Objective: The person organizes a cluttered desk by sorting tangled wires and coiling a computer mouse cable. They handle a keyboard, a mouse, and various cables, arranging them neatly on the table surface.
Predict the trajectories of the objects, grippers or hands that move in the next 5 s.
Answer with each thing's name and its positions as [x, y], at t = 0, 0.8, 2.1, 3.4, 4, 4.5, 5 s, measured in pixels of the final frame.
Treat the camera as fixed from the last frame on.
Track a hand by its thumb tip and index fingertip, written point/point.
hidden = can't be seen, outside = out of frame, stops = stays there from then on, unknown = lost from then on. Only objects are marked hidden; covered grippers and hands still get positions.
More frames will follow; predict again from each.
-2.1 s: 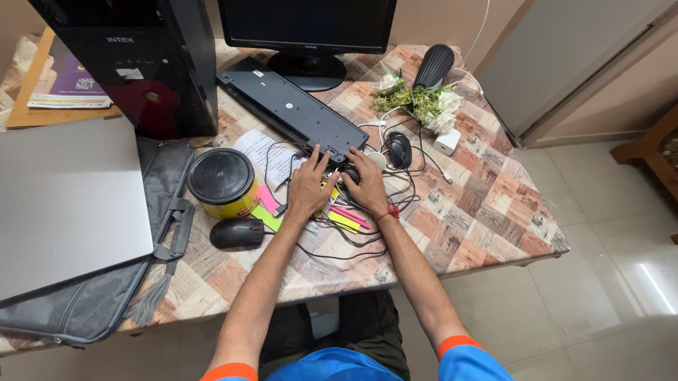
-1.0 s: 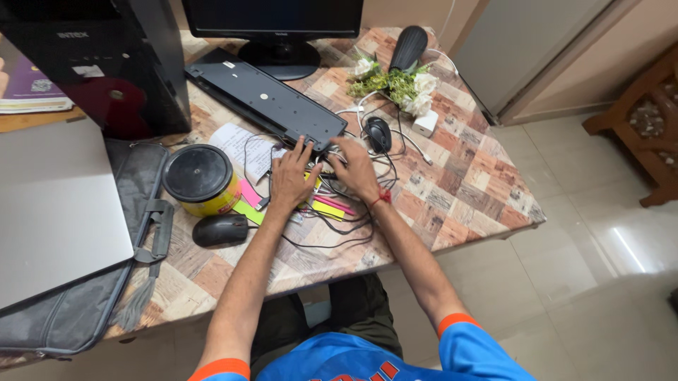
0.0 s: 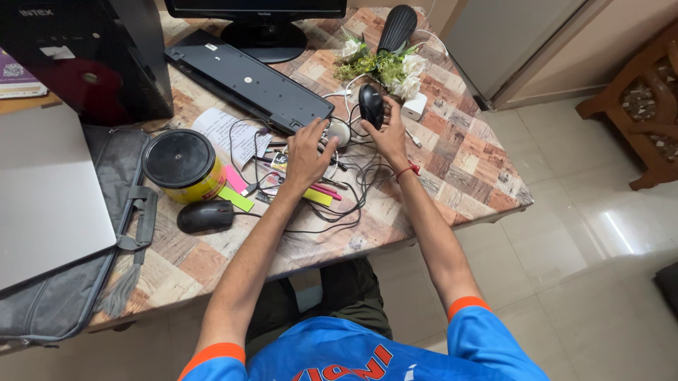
black wired mouse: [371, 106] [362, 119] [261, 100] [280, 153] hidden hidden hidden
tangled black mouse cable: [358, 173] [358, 173] [298, 196] [281, 182] [284, 171] [287, 161] [278, 160]
left hand: [337, 140]/[325, 120] [357, 126]/[346, 108] [253, 98]/[246, 93] [265, 106]/[279, 126] [327, 139]/[317, 118] [301, 103]/[299, 102] [270, 81]/[274, 82]
right hand: [363, 122]/[385, 98] [356, 148]/[362, 109] [319, 144]/[317, 139] [320, 143]/[316, 140] [323, 104]/[315, 101] [328, 138]/[324, 126] [349, 165]/[342, 156]

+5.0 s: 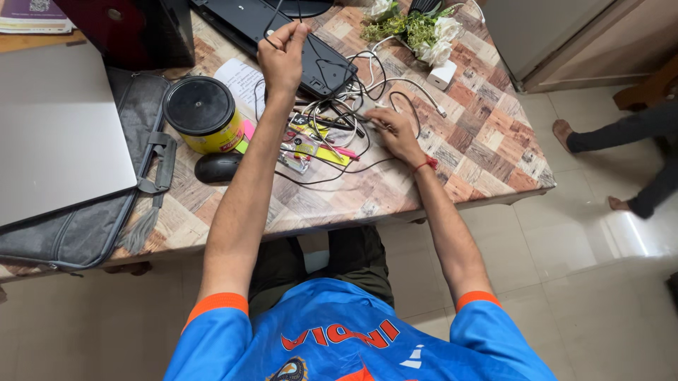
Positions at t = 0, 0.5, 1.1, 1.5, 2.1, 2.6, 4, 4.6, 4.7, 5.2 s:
black wired mouse: hidden hidden [268, 121] [268, 121] [268, 121] [268, 121] [304, 118] [404, 79] [415, 83] [423, 110]
tangled black mouse cable: [326, 85] [331, 89] [328, 94] [344, 95] [344, 98] [363, 82] [354, 107] [369, 111] [369, 111] [363, 106]
left hand: [303, 25]/[306, 27] [318, 48]/[322, 55] [314, 55]/[319, 68] [336, 80]/[334, 97] [333, 74]/[334, 91] [320, 64]/[326, 82] [301, 70]/[308, 75] [338, 125]/[318, 115] [333, 133]/[314, 118] [318, 131]/[316, 125]
right hand: [371, 127]/[365, 117] [381, 93]/[361, 77] [337, 112]/[336, 112] [357, 91]/[358, 94] [361, 97]/[360, 99] [416, 58]/[411, 61] [330, 119]/[339, 109] [395, 86]/[410, 73] [404, 86]/[424, 71] [417, 118]/[440, 99]

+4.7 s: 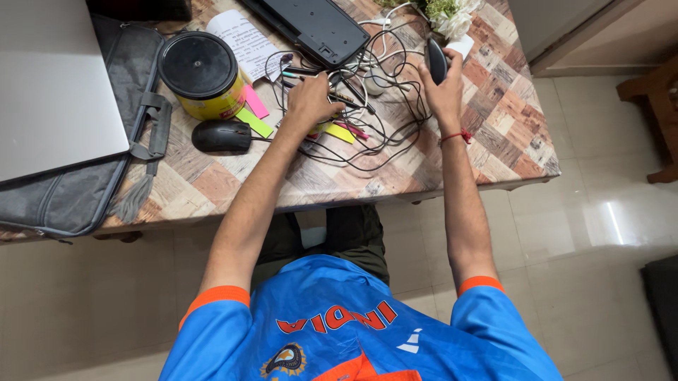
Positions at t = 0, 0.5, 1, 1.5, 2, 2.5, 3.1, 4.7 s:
black wired mouse: [436, 61] [439, 91] [435, 97] stops
tangled black mouse cable: [383, 87] [376, 82] [359, 82] [362, 83] [365, 79] [373, 57] [349, 57] [375, 62]
left hand: [341, 109]/[322, 91] [325, 106]/[324, 99] [345, 68]/[342, 66] [359, 79]/[337, 90] [355, 73]/[354, 76] [341, 34]/[343, 31] outside/[302, 14] [321, 27]/[310, 33]
right hand: [421, 64]/[444, 49] [430, 99]/[456, 81] [358, 94]/[354, 81] [360, 91]/[358, 85] [361, 93]/[355, 96] [408, 68]/[405, 63] [375, 92]/[368, 98] [453, 15]/[445, 25]

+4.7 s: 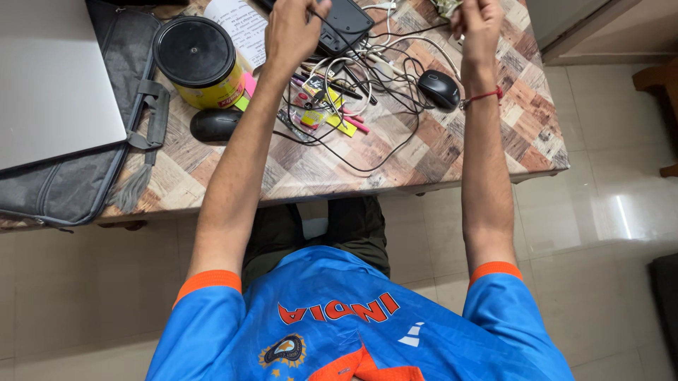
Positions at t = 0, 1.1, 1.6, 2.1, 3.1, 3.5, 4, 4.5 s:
black wired mouse: [439, 90] [430, 90] [466, 74] [482, 98] stops
tangled black mouse cable: [381, 44] hidden hidden [397, 72] [397, 64] [400, 53] [388, 48] [417, 68]
right hand: outside/[457, 5] [417, 96]/[415, 68] [458, 81]/[469, 64] [437, 75]/[439, 60] [414, 64]/[419, 28] [408, 65]/[418, 27] [453, 33]/[452, 26] [472, 39]/[470, 39]

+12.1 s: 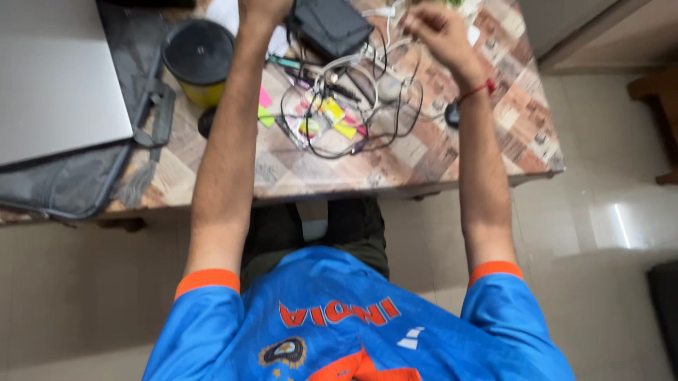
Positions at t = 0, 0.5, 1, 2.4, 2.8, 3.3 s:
tangled black mouse cable: [344, 79] [354, 28] [358, 1] outside outside outside
right hand: [410, 21]/[406, 22] [404, 26]/[400, 30] [415, 9]/outside outside outside outside

